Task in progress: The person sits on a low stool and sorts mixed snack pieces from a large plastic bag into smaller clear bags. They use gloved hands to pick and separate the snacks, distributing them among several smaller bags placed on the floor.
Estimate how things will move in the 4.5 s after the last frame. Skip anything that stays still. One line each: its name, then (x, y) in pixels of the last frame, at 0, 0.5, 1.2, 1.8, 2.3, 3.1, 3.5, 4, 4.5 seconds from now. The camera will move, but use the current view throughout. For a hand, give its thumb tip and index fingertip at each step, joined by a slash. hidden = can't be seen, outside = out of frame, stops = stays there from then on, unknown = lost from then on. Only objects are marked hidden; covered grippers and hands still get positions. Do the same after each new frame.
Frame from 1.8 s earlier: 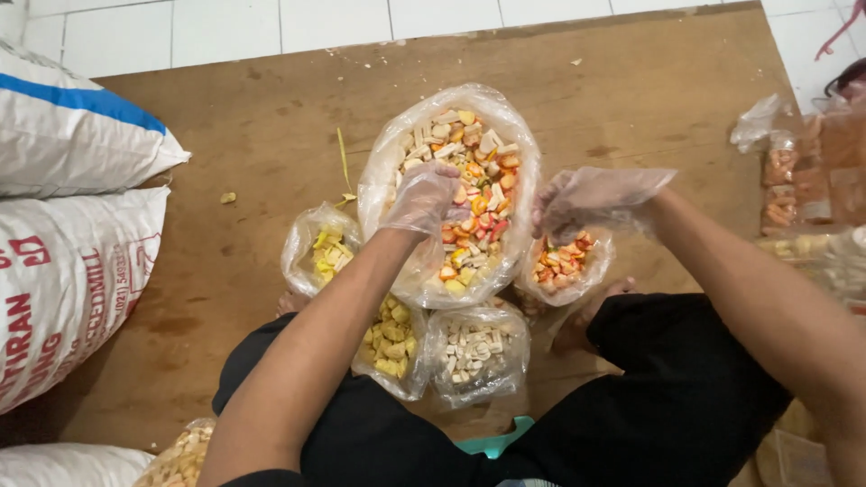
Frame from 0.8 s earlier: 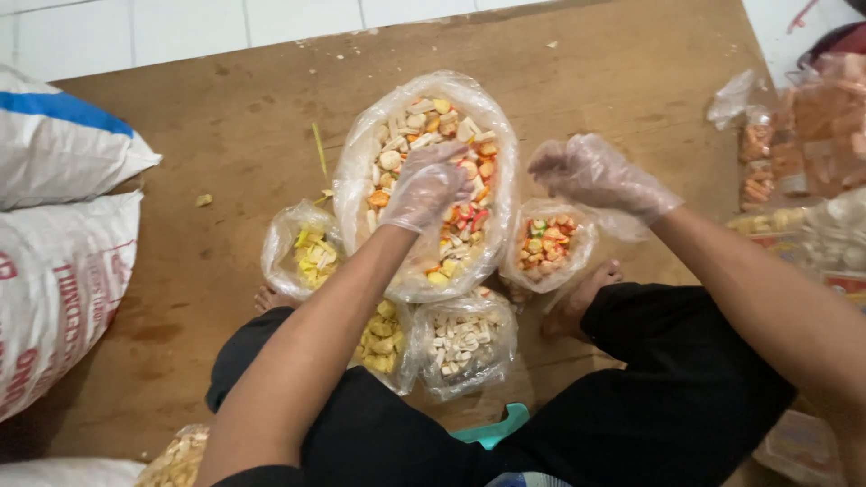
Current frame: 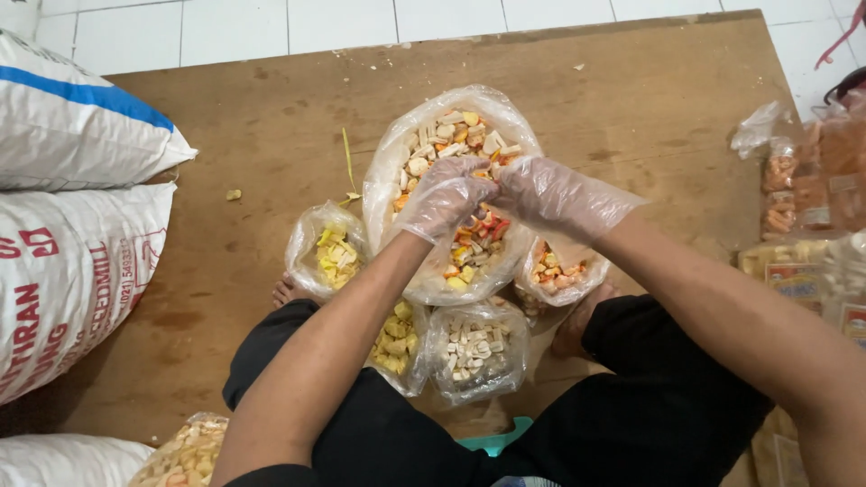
left hand: (496, 192)/(489, 165) (434, 209)/(434, 214) (446, 228)/(446, 233) (450, 229)/(445, 229) (445, 218)/(441, 219) (437, 241)/(432, 237) (439, 247)/(437, 243) (438, 248)/(434, 247) (420, 240)/(417, 248)
right hand: (490, 216)/(498, 215) (549, 225)/(573, 229) (542, 207)/(548, 199) (515, 222)/(515, 217) (477, 245)/(495, 237) (448, 238)/(462, 228) (448, 236)/(462, 225) (437, 233)/(450, 221) (496, 205)/(488, 197)

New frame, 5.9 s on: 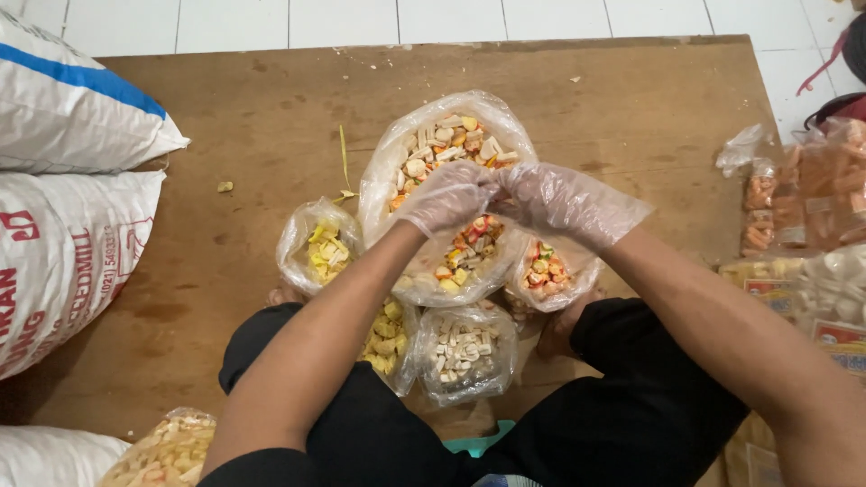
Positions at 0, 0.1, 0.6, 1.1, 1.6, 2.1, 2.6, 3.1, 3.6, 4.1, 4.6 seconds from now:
small orange snack piece: (492, 191) (499, 190) (547, 217) hidden hidden hidden hidden hidden hidden hidden hidden
left hand: (492, 193)/(488, 207) (488, 191)/(479, 205) (434, 199)/(422, 212) (410, 219)/(407, 224) (416, 229)/(413, 231) (410, 230)/(409, 235) (444, 218)/(439, 216) (460, 221)/(461, 215) (452, 231)/(450, 237) (451, 229)/(447, 234) (447, 227)/(443, 230)
right hand: (479, 223)/(483, 211) (487, 222)/(491, 210) (537, 235)/(537, 224) (539, 237)/(537, 225) (507, 196)/(514, 189) (466, 213)/(480, 216) (442, 237)/(461, 221) (481, 223)/(483, 221) (572, 257)/(560, 256) (536, 203)/(521, 210) (523, 247)/(514, 242)

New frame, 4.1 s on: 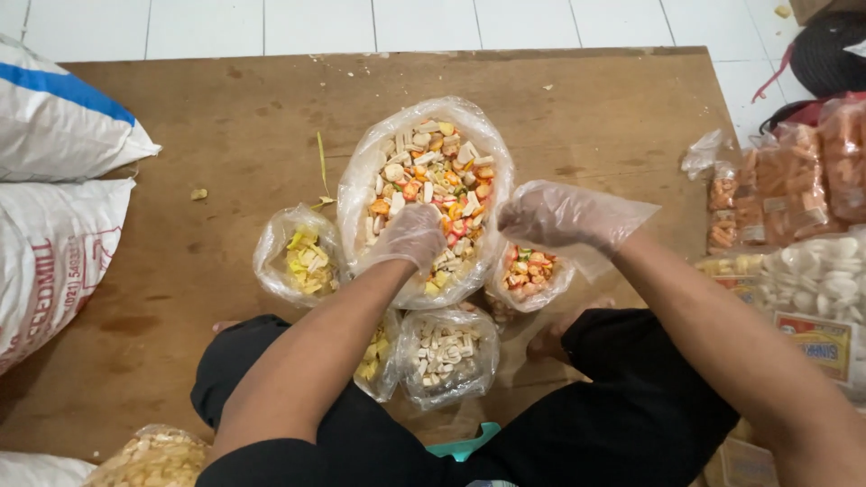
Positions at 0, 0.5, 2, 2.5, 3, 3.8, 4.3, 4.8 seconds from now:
red-orange and white snack piece: hidden hidden hidden hidden hidden (456, 190) (451, 184) (453, 172)
left hand: (431, 236)/(428, 241) (427, 234)/(424, 237) (459, 218)/(446, 192) (463, 208)/(443, 187) (449, 234)/(442, 229) (450, 190)/(452, 186) (439, 178)/(443, 182) (449, 162)/(455, 172)
right hand: (514, 210)/(499, 217) (503, 252)/(494, 248) (459, 228)/(470, 226) (472, 219)/(496, 224) (539, 256)/(544, 256) (454, 219)/(459, 196) (442, 205)/(442, 185) (430, 185)/(431, 179)

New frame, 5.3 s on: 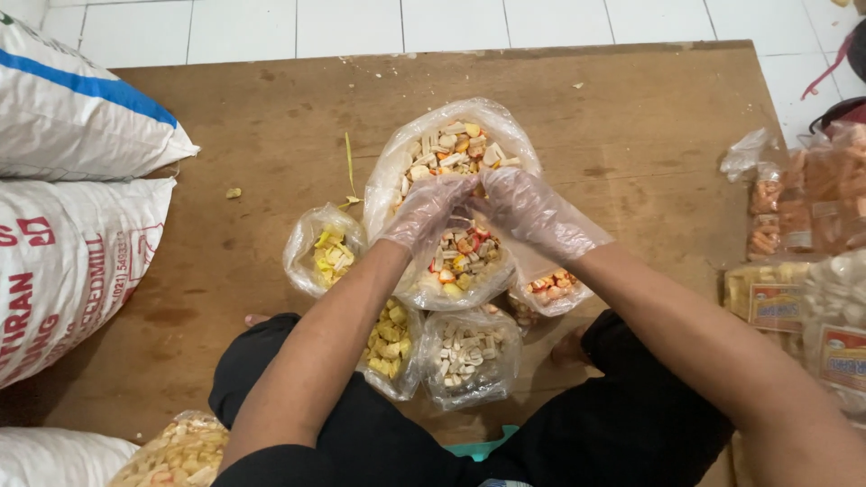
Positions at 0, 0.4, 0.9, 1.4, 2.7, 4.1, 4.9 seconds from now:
red-orange and white snack piece: (480, 180) (479, 183) (478, 186) (487, 187) (512, 199) hidden hidden
left hand: (481, 182)/(477, 189) (481, 195)/(477, 199) (476, 180)/(473, 183) (484, 182)/(483, 179) (480, 185)/(478, 188) (459, 221)/(460, 207) (486, 215)/(480, 210)
right hand: (466, 210)/(477, 199) (474, 222)/(478, 216) (485, 205)/(495, 212) (491, 205)/(492, 205) (528, 221)/(530, 211) (548, 234)/(559, 221) (489, 214)/(493, 210)

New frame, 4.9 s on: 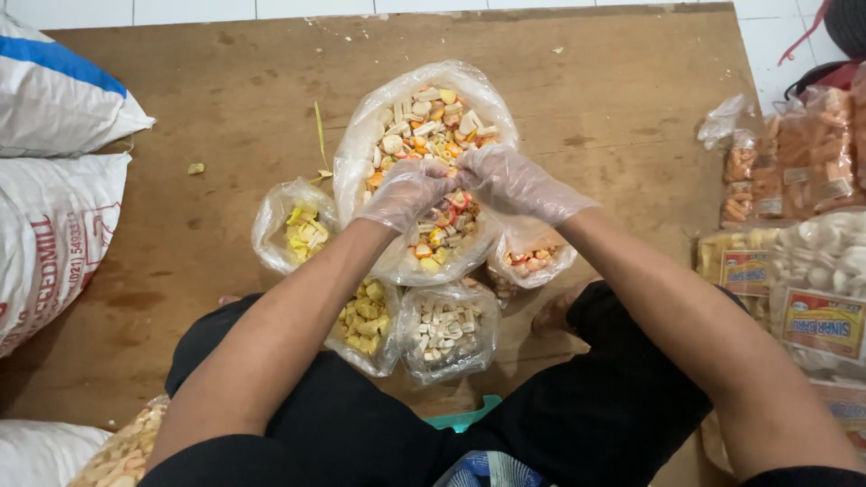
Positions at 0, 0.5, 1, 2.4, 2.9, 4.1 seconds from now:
left hand: (459, 187)/(453, 182) (451, 179)/(451, 181) (486, 183)/(486, 174) (449, 219)/(440, 216) (447, 215)/(447, 218) (452, 210)/(450, 212)
right hand: (462, 185)/(466, 182) (458, 179)/(463, 180) (468, 169)/(469, 175) (546, 241)/(551, 234) (543, 234)/(535, 226) (487, 193)/(485, 192)

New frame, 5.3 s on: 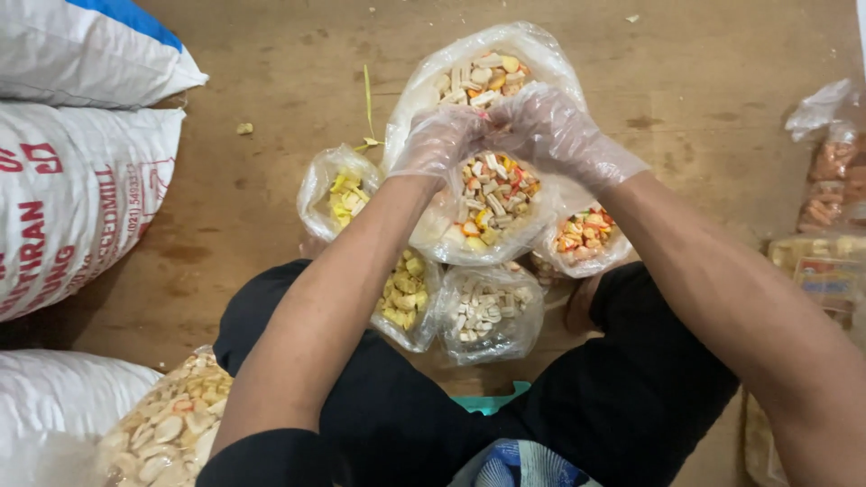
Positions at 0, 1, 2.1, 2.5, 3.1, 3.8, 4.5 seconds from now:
left hand: (490, 133)/(487, 125) (477, 117)/(483, 124) (535, 124)/(529, 98) (557, 133)/(552, 107) (530, 131)/(537, 127) (487, 131)/(486, 144) (484, 129)/(485, 124)
right hand: (481, 139)/(484, 138) (481, 124)/(481, 128) (604, 224)/(594, 210) (622, 225)/(603, 205) (516, 156)/(524, 136) (471, 152)/(487, 148) (488, 120)/(481, 144)

